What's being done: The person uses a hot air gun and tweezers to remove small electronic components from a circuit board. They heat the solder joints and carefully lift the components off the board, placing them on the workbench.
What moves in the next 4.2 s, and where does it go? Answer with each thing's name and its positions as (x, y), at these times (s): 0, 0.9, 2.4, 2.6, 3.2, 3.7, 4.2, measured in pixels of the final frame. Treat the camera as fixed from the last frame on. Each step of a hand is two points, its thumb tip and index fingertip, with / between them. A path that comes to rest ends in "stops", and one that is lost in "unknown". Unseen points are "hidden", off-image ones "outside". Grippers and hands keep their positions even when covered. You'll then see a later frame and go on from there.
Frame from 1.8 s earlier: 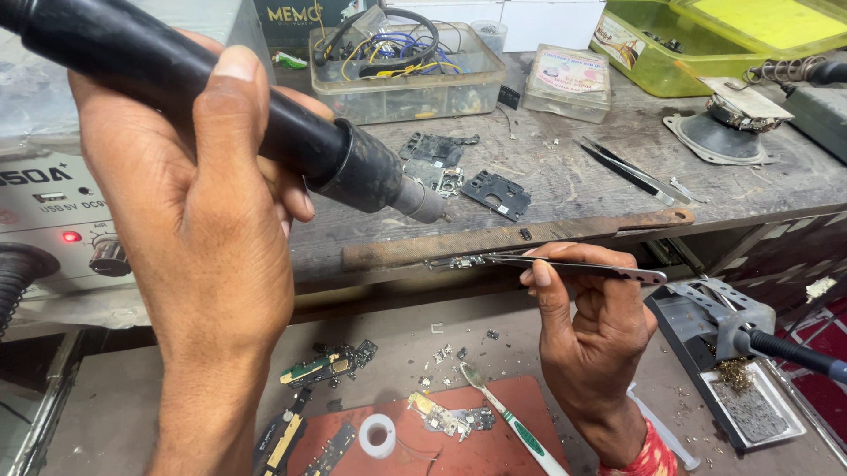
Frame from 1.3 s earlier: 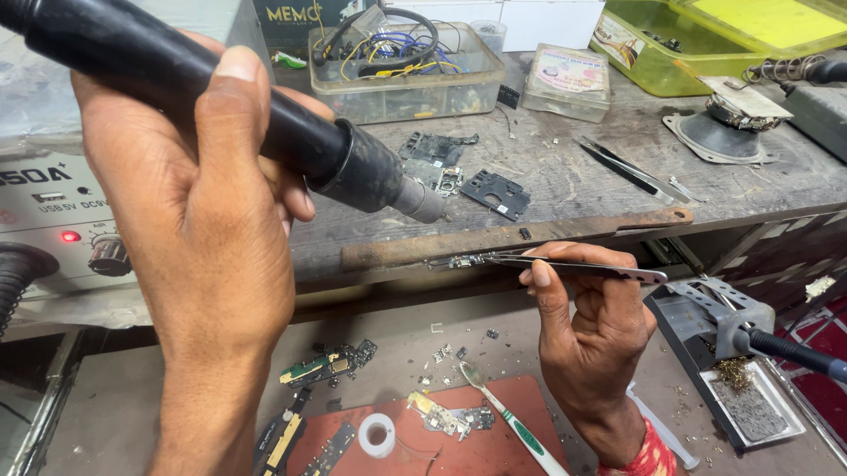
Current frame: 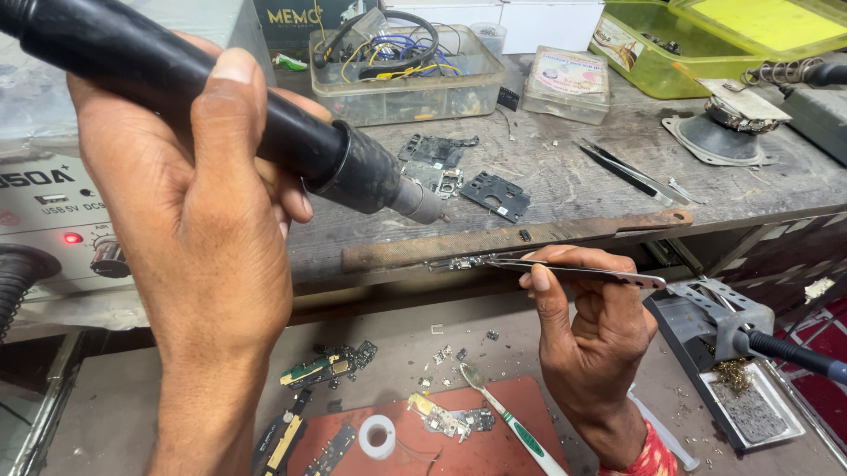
black hot air gun: (221, 107) (223, 104) (231, 108) (228, 107) (227, 106) (236, 109) (251, 114)
left hand: (235, 68)/(208, 57) (238, 68)/(211, 55) (244, 74)/(213, 56) (242, 71)/(213, 55) (238, 68)/(213, 55) (247, 71)/(221, 57) (261, 75)/(234, 63)

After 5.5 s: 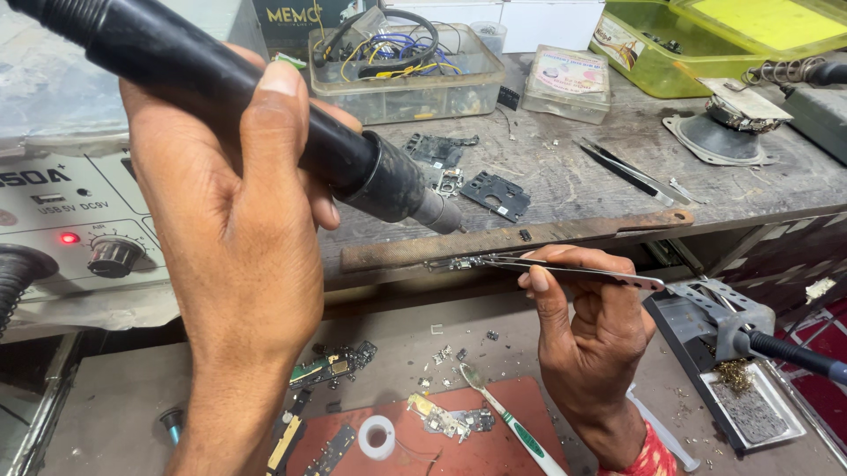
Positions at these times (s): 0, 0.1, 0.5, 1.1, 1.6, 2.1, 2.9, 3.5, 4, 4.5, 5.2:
black hot air gun: (265, 118) (266, 118) (267, 117) (274, 120) (289, 122) (328, 134) (350, 137) stops
left hand: (277, 76)/(249, 65) (277, 76)/(248, 61) (281, 77)/(251, 60) (286, 77)/(262, 65) (302, 83)/(280, 76) (343, 106)/(320, 97) (376, 114)/(349, 94) (383, 117)/(361, 107) (379, 119)/(357, 109) (379, 118)/(363, 120) (380, 118)/(357, 112)

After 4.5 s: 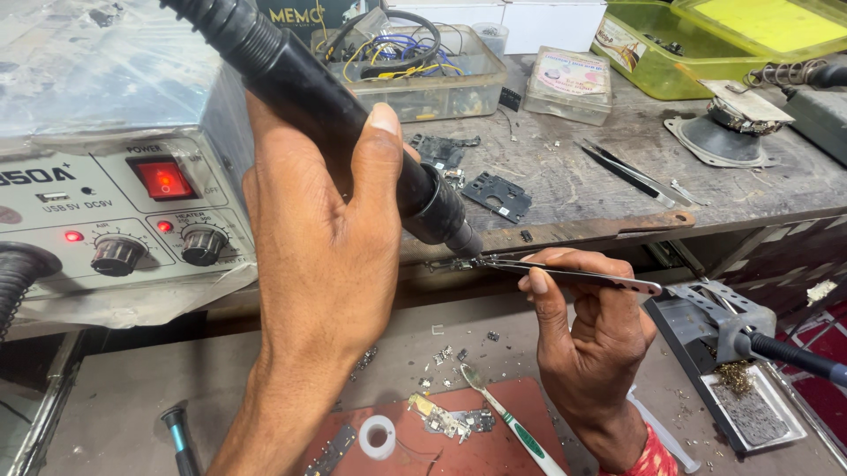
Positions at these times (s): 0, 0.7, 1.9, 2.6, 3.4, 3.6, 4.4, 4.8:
left hand: (382, 117)/(366, 119) (383, 116)/(360, 111) (377, 113)/(355, 93) (376, 112)/(360, 104) (374, 113)/(350, 99) (379, 111)/(359, 109) (376, 110)/(357, 103) (376, 112)/(357, 111)

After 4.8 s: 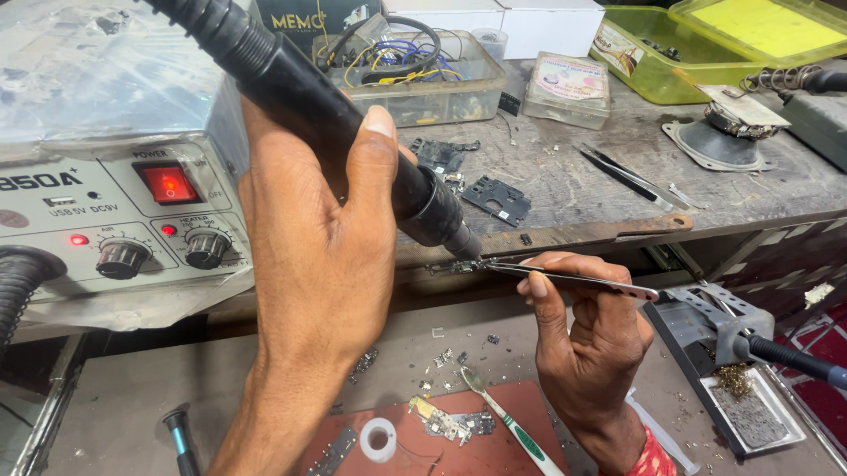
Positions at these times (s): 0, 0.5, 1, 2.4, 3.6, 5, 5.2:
black hot air gun: (347, 139) (346, 138) (338, 145) (252, 309) (225, 325) (257, 318) (267, 308)
metal tweezers with perforated handle: (573, 279) (575, 277) (578, 275) (624, 286) (653, 371) (597, 255) (613, 237)
left hand: (377, 119)/(358, 118) (376, 121)/(359, 115) (370, 120)/(348, 110) (203, 300)/(215, 274) (165, 328)/(209, 303) (217, 328)/(224, 294) (233, 317)/(241, 291)
right hand: (537, 280)/(552, 260) (537, 278)/(555, 261) (544, 275)/(560, 260) (579, 286)/(598, 270) (648, 374)/(651, 354) (584, 261)/(585, 248) (601, 239)/(593, 233)

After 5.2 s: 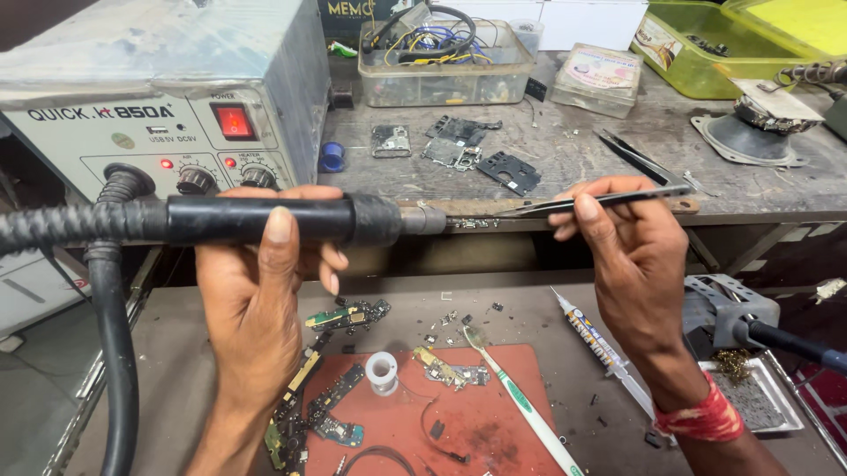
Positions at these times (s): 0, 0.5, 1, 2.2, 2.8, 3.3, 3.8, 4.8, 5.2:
black hot air gun: (302, 219) (361, 127) (428, 88) (455, 70) (467, 70) (470, 71) stops
metal tweezers with perforated handle: (596, 201) (622, 193) (625, 215) (565, 209) (559, 216) (560, 229) (558, 231) (550, 239) (552, 243)
left hand: (277, 218)/(285, 207) (353, 92)/(349, 93) (437, 40)/(419, 11) outside/(443, 44) outside/(465, 47) outside/(463, 42) outside/(462, 51) stops
right hand: (583, 201)/(579, 197) (602, 192)/(599, 186) (610, 210)/(614, 205) (549, 207)/(562, 195) (542, 214)/(557, 200) (546, 225)/(561, 213) (543, 229)/(557, 218) (535, 237)/(555, 224) (535, 239)/(555, 224)

